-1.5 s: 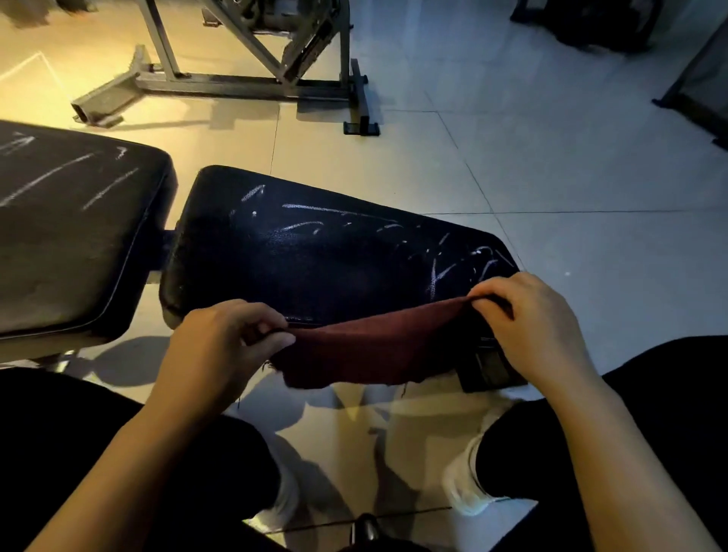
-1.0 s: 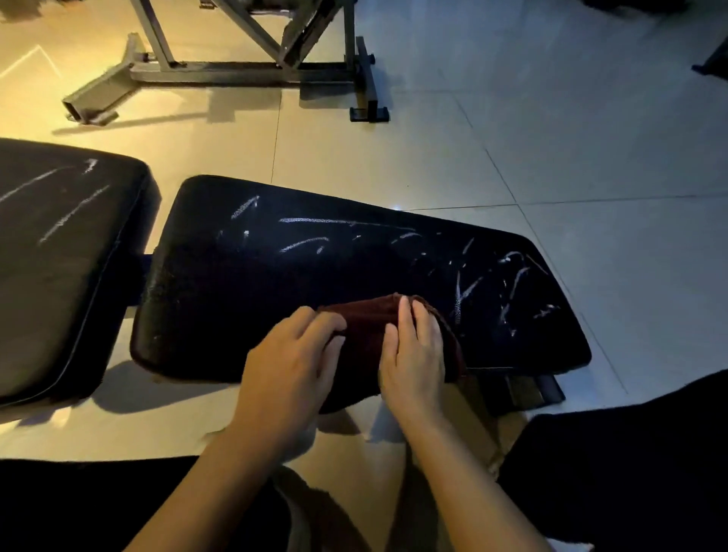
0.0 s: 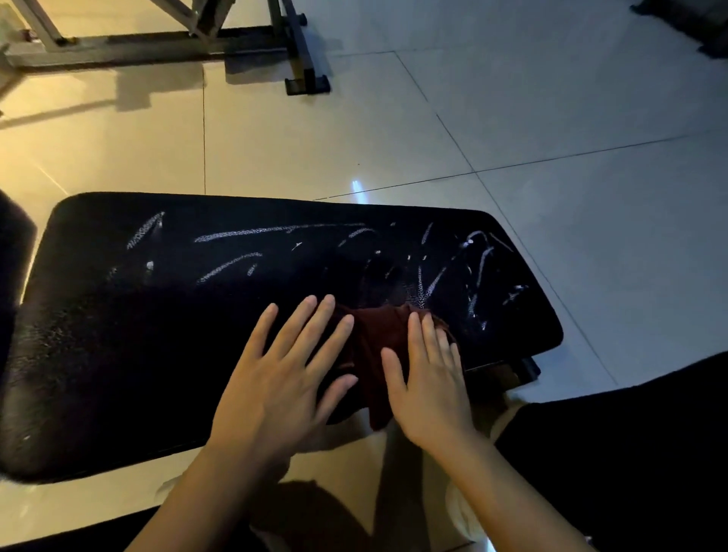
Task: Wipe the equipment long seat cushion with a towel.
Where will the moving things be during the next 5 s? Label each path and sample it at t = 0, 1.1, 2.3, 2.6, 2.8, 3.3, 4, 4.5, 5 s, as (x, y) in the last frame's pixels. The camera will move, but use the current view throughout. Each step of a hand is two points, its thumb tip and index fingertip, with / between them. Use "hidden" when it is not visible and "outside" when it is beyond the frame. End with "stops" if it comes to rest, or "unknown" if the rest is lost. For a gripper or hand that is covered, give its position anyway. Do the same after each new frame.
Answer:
dark red towel: (381, 355) (398, 328) (352, 377) (372, 353) (379, 353) (374, 354) (381, 352) (386, 349) (392, 351)
left hand: (347, 375)/(336, 322) (353, 376)/(348, 345) (262, 388)/(267, 361) (324, 375)/(311, 337) (331, 372)/(311, 334) (313, 361)/(312, 338) (343, 385)/(324, 329) (346, 392)/(320, 340) (347, 389)/(319, 340)
right hand: (390, 347)/(418, 307) (393, 314)/(410, 280) (383, 352)/(405, 319) (392, 321)/(412, 288) (397, 305)/(418, 275) (370, 346)/(372, 309) (389, 351)/(399, 309) (403, 344)/(406, 311) (401, 344)/(409, 309)

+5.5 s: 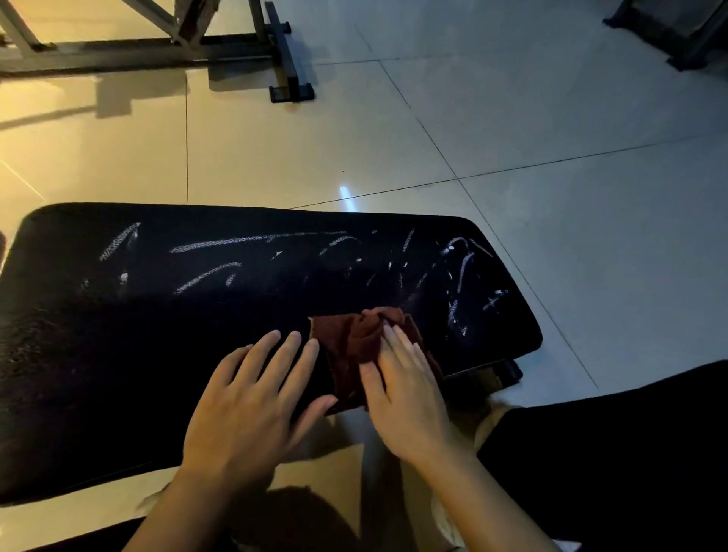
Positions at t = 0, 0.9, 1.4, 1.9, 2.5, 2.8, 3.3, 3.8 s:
dark red towel: (364, 356) (388, 341) (412, 350) (416, 343) (429, 336) (407, 348) (418, 349) (428, 352)
left hand: (327, 394)/(300, 348) (310, 384)/(311, 333) (316, 382)/(303, 338) (317, 382)/(297, 341) (360, 367)/(339, 326) (363, 368)/(345, 329) (364, 370)/(346, 332) (401, 372)/(395, 341)
right hand: (361, 360)/(366, 321) (403, 317)/(416, 287) (440, 326)/(450, 299) (436, 308)/(452, 285) (456, 303)/(464, 284) (414, 334)/(413, 312) (437, 338)/(436, 319) (442, 342)/(443, 323)

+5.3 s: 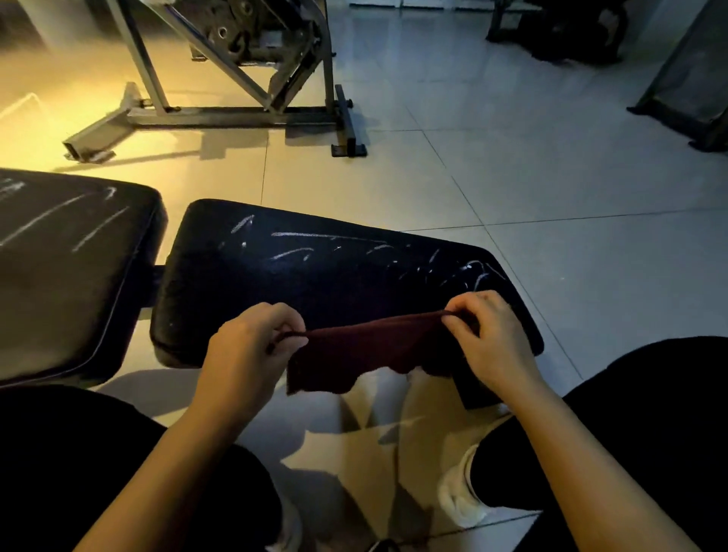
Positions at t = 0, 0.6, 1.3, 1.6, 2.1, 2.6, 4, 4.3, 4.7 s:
dark red towel: (375, 347) (344, 347) (366, 251) (363, 325) (395, 307) (391, 313) (399, 314) (253, 311) (322, 318)
left hand: (302, 340)/(303, 332) (263, 306)/(272, 289) (273, 240)/(298, 219) (271, 328)/(312, 328) (305, 305)/(304, 300) (310, 301)/(315, 275) (266, 290)/(270, 281) (157, 343)/(170, 322) (177, 335)/(189, 324)
right hand: (444, 313)/(442, 310) (418, 333)/(421, 329) (445, 262)/(461, 259) (390, 376)/(394, 354) (369, 289)/(380, 269) (324, 299)/(330, 272) (354, 307)/(370, 281) (166, 342)/(151, 286) (273, 325)/(288, 282)

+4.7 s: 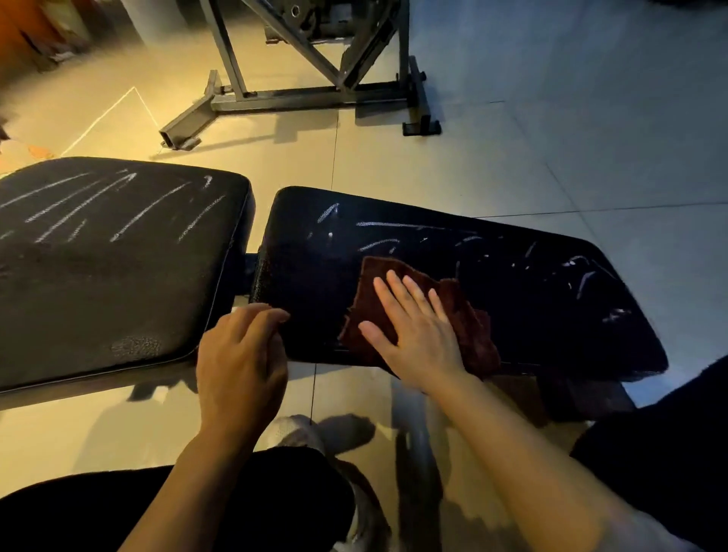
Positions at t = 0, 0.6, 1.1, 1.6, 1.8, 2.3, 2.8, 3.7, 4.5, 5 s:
dark red towel: (415, 319) (534, 333) (551, 334) (598, 354) (647, 349) (696, 354) outside outside (595, 339) (590, 328)
left hand: (277, 331)/(285, 318) (499, 295)/(499, 283) (514, 359)/(509, 344) (612, 336)/(611, 339) (670, 313)/(649, 319) outside/(708, 304) outside outside (547, 296)/(532, 299) (526, 313)/(496, 292)
right hand: (366, 324)/(378, 277) (495, 320)/(508, 286) (529, 327)/(532, 297) (588, 342)/(591, 334) (607, 351)/(618, 337) (687, 358)/(673, 363) outside/(713, 360) (722, 405)/(684, 376) (613, 321)/(603, 300) (604, 299)/(610, 277)

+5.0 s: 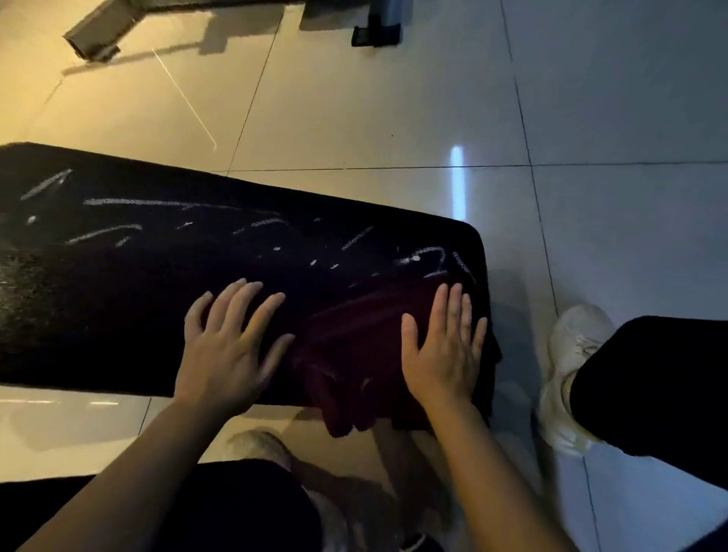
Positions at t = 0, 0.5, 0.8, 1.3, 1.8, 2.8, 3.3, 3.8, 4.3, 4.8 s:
dark red towel: (389, 353) (378, 368) (377, 374) (389, 375) (407, 367) (426, 360) (425, 362) (413, 363) (418, 361) (405, 344)
right hand: (410, 319)/(447, 284) (392, 338)/(439, 311) (375, 360)/(426, 328) (388, 354)/(445, 331) (408, 337)/(454, 317) (422, 323)/(464, 302) (433, 317)/(476, 297) (408, 330)/(440, 296) (412, 333)/(441, 299) (392, 306)/(419, 273)

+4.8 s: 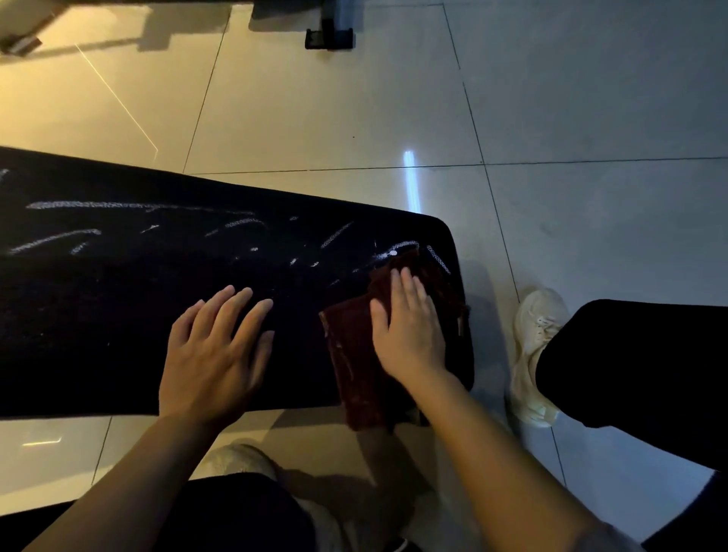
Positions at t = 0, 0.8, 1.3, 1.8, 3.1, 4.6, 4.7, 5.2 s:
dark red towel: (390, 336) (388, 331) (420, 346) (423, 348) (391, 352) (418, 346) (399, 359) (301, 340)
left hand: (267, 332)/(258, 303) (269, 332)/(258, 303) (268, 333)/(258, 305) (269, 333)/(259, 305) (320, 325)/(320, 326) (256, 339)/(249, 299) (249, 351)/(250, 307) (80, 376)/(79, 352)
right hand: (376, 299)/(398, 267) (348, 341)/(363, 301) (395, 328)/(415, 297) (411, 332)/(432, 302) (451, 286)/(446, 281) (391, 333)/(412, 294) (313, 341)/(332, 297) (256, 337)/(291, 286)

